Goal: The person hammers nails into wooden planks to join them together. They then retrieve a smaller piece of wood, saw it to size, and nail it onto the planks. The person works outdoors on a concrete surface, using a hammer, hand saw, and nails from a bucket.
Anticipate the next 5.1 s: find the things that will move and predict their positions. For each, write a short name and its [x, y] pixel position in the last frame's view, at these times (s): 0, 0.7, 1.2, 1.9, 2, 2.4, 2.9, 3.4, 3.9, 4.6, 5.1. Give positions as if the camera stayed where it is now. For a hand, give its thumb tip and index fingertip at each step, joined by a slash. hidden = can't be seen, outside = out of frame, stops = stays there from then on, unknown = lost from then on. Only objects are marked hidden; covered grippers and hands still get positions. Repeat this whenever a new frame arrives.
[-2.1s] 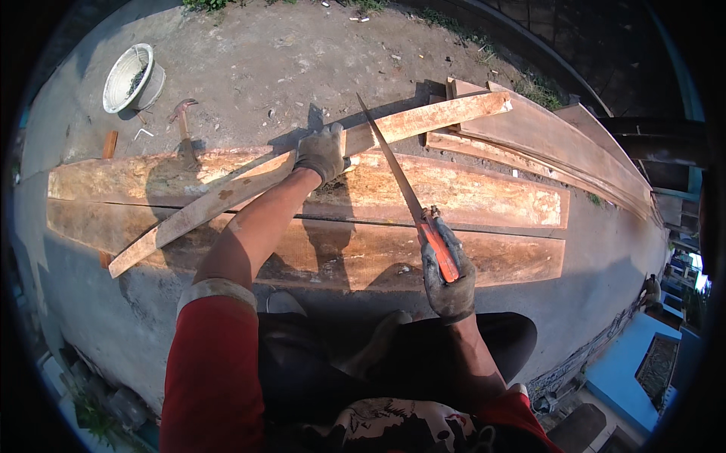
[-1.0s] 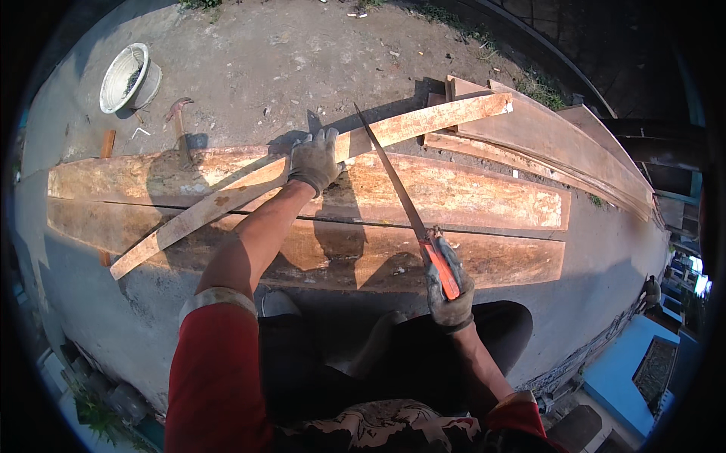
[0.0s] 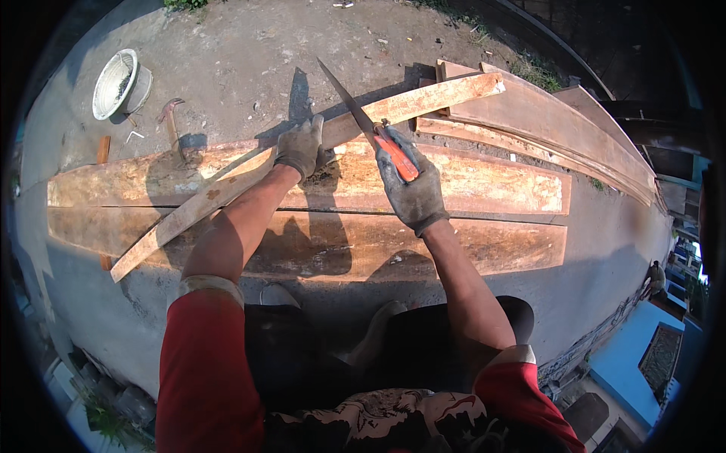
hand saw with orange handle: [366, 125] [366, 118] [392, 183] [370, 120] [397, 187] [404, 196] [405, 210] [392, 144] [407, 146] [394, 196] [405, 224]
long narrow wooden strip: [255, 170] [256, 166] [250, 165] [252, 163] [249, 162] [245, 164] [242, 172] [254, 164] [239, 152] [244, 169] [244, 161]
left hand: [329, 152]/[315, 122] [337, 153]/[320, 118] [332, 153]/[315, 121] [334, 148]/[319, 114] [335, 151]/[320, 116] [328, 151]/[312, 114] [334, 156]/[317, 118] [331, 146]/[318, 113] [328, 159]/[314, 125] [335, 146]/[317, 119] [329, 137]/[308, 121]
right hand: [392, 177]/[399, 151] [394, 174]/[401, 147] [406, 216]/[412, 189] [394, 178]/[405, 146] [411, 226]/[421, 195] [414, 236]/[422, 205] [434, 249]/[439, 220] [409, 188]/[414, 160] [433, 194]/[433, 172] [405, 248]/[418, 217] [415, 245]/[425, 213]

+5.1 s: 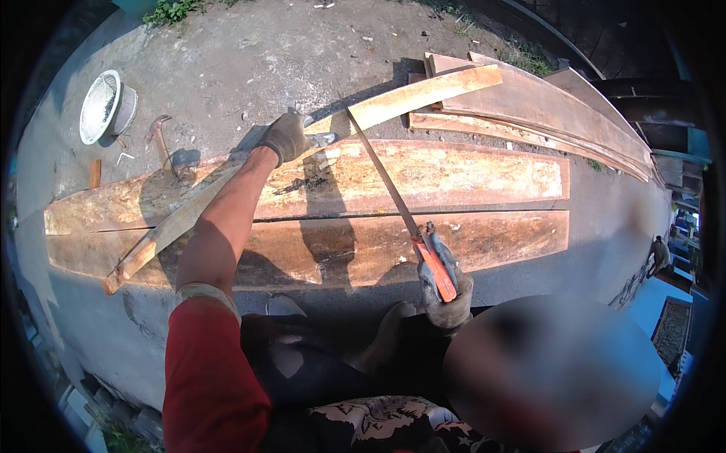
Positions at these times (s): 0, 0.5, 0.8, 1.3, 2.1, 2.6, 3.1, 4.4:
hand saw with orange handle: [406, 217] [375, 138] [379, 160] [405, 224] [405, 228] [352, 199] [352, 199] [362, 197]
long narrow wooden strip: [235, 170] [242, 166] [244, 198] [241, 195] [249, 173] [210, 209] [167, 232] [217, 285]
short wooden batten: hidden hidden hidden hidden [421, 128] [421, 128] [399, 133] [257, 171]
left hand: [320, 137]/[296, 123] [316, 138]/[303, 129] [333, 166]/[321, 145] [326, 171]/[324, 136] [312, 152]/[291, 115] [248, 190]/[224, 162] [180, 234]/[158, 213] [215, 300]/[215, 301]
right hand: [419, 238]/[426, 204] [386, 185]/[396, 152] [384, 199]/[395, 169] [415, 255]/[420, 224] [421, 280]/[433, 250] [433, 187]/[445, 169] [419, 144]/[399, 118] [404, 265]/[383, 238]

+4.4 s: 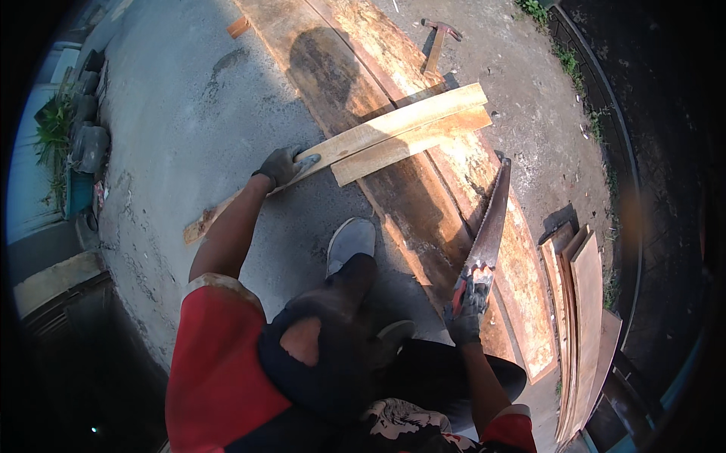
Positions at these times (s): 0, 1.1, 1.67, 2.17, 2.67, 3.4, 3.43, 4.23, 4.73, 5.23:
hand saw with orange handle: [485, 243] [558, 325] [563, 267] [554, 267] [537, 292] [535, 288] [553, 271] [573, 246] [563, 247] [527, 303]
long narrow wooden strip: [329, 153] [490, 102] [545, 193] [545, 201] [548, 202] [546, 202] [547, 204] [547, 207] [542, 203] [547, 209]
left hand: [315, 159]/[305, 156] [492, 107]/[474, 84] [549, 201]/[545, 183] [551, 209]/[546, 195] [561, 205]/[552, 194] [554, 202]/[553, 194] [554, 203]/[554, 195] [558, 207]/[550, 196] [552, 200]/[549, 192] [551, 205]/[550, 194]
right hand: [450, 306]/[467, 278] [535, 380]/[540, 371] [538, 293]/[557, 295] [534, 302]/[550, 298] [528, 319]/[547, 314] [529, 319]/[543, 310] [539, 304]/[553, 296] [556, 274]/[567, 267] [546, 282]/[560, 274] [529, 327]/[542, 314]

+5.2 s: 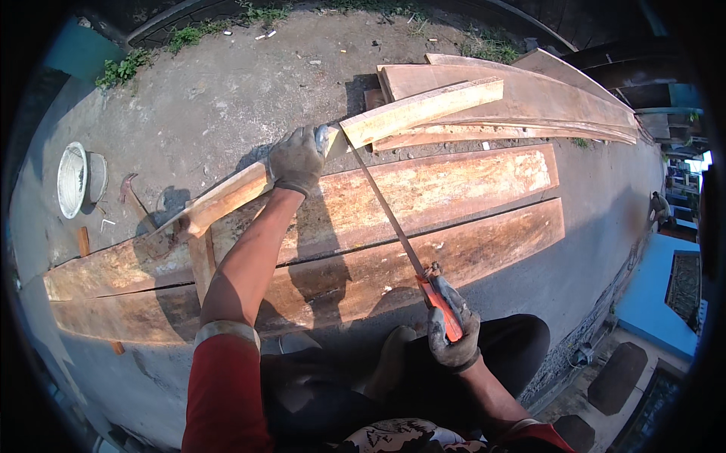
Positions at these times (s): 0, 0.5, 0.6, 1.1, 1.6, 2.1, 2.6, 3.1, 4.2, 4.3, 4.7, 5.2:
hand saw with orange handle: [407, 247] [367, 154] [343, 131] [390, 225] [380, 186] [375, 178] [366, 173] [378, 207] [363, 167] [368, 195] [349, 165] [300, 145]
long narrow wooden strip: [323, 142] [328, 141] [318, 142] [316, 140] [326, 142] [324, 137] [310, 131] [308, 132] [286, 158] [273, 165] [274, 223] [264, 261]
left hand: [317, 137]/[307, 130] [320, 130]/[311, 131] [316, 128]/[306, 137] [312, 120]/[300, 136] [324, 122]/[309, 139] [326, 131]/[309, 121] [308, 151]/[301, 131] [310, 153]/[298, 137] [304, 142]/[286, 144] [297, 146]/[279, 154] [300, 177]/[280, 185] [272, 208]/[266, 215]
right hand: [424, 282]/[425, 245] [387, 197]/[391, 170] [372, 190]/[379, 163] [405, 257]/[411, 224] [396, 226]/[403, 193] [395, 230]/[404, 200] [388, 235]/[398, 200] [398, 260]/[405, 224] [386, 227]/[391, 196] [391, 247]/[393, 214] [370, 216]/[369, 186] [313, 197]/[311, 168]

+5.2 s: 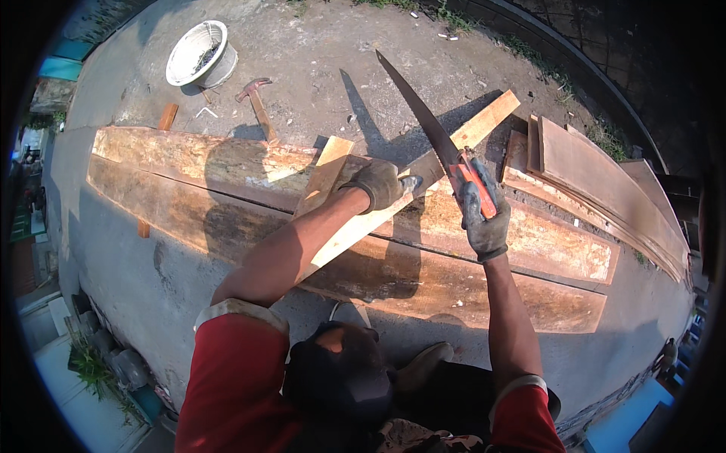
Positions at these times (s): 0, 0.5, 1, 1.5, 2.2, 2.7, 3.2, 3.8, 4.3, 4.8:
hand saw with orange handle: [442, 144] [413, 189] [431, 181] [502, 204] [502, 191] stops
long narrow wooden strip: [357, 226] [313, 199] [261, 183] [357, 32] [369, 34] stops
short wooden batten: [318, 190] [318, 190] [318, 190] [318, 190] [318, 188] [357, 164] [282, 332] [286, 325] [279, 294] [279, 297]
short wooden batten: hidden hidden [439, 103] [439, 103] [441, 104] [369, 125] stops
wide brown wooden plank: [340, 263] [340, 263] [340, 263] [340, 263] [340, 263] [340, 263] [287, 262] [284, 243] [290, 249] [267, 249]
wide pale mottled wooden plank: [369, 204] [369, 204] [369, 204] [369, 204] [369, 204] [369, 204] [369, 204] [369, 204] [369, 204] [320, 157]
left hand: [404, 184]/[391, 186] [379, 161]/[351, 166] [338, 126]/[320, 129] [414, 78]/[422, 53] [343, 194]/[318, 181] [368, 252]/[337, 220] [291, 375]/[268, 356] [298, 373]/[277, 365] [288, 326]/[267, 313] [284, 337]/[263, 326]
right hand: [465, 193]/[473, 169] [439, 233]/[447, 208] [473, 216]/[469, 199] [535, 247]/[526, 247] [423, 113]/[434, 115] [357, 293]/[369, 260] [405, 257]/[409, 246] [427, 276]/[410, 274] [439, 292]/[417, 286] [357, 165]/[365, 148]

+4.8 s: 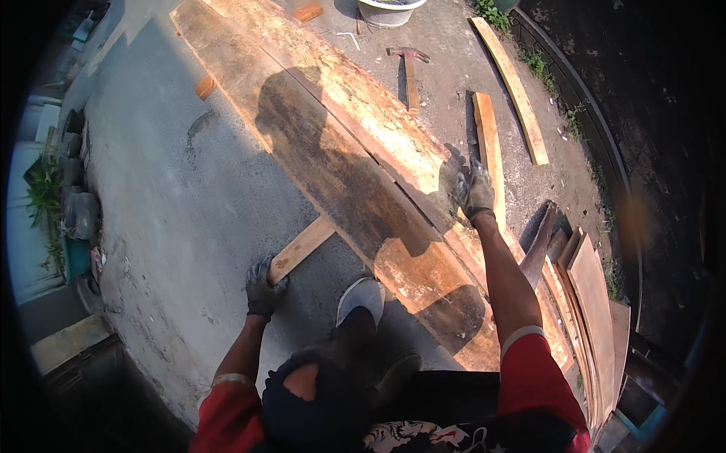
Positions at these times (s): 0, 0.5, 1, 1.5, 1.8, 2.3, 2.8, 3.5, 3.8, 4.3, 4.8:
short wooden batten: [312, 240] [308, 241] [319, 237] [324, 238] [330, 240] [326, 242] [324, 240] [430, 135] stops
short wooden batten: [490, 153] [490, 153] [490, 153] [490, 153] [490, 153] [490, 153] [490, 153] [544, 183] [509, 358] [450, 385] [456, 380]
wide brown wooden plank: [346, 193] [346, 193] [346, 193] [346, 193] [346, 193] [346, 193] [346, 193] [346, 193] [418, 284] [378, 235] [428, 294]
wide pale mottled wooden plank: [397, 145] [395, 139] [393, 141] [390, 146] [394, 148] [391, 150] [391, 151] [480, 246] stops
left hand: [286, 280]/[270, 258] [284, 279]/[272, 260] [310, 261]/[296, 241] [332, 249]/[315, 231] [333, 248]/[319, 229] [331, 248]/[319, 229] [329, 244]/[313, 224] [401, 244]/[420, 219] [415, 316]/[440, 319] [437, 347]/[451, 349] [451, 341]/[473, 339]
right hand: [459, 178]/[469, 169] [458, 145]/[471, 162] [449, 155]/[457, 165] [446, 155]/[453, 166] [446, 157]/[453, 162] [445, 157]/[452, 166] [444, 156]/[454, 170] [524, 225]/[540, 217] [469, 392]/[489, 396] [435, 376]/[452, 385] [436, 374]/[453, 384]

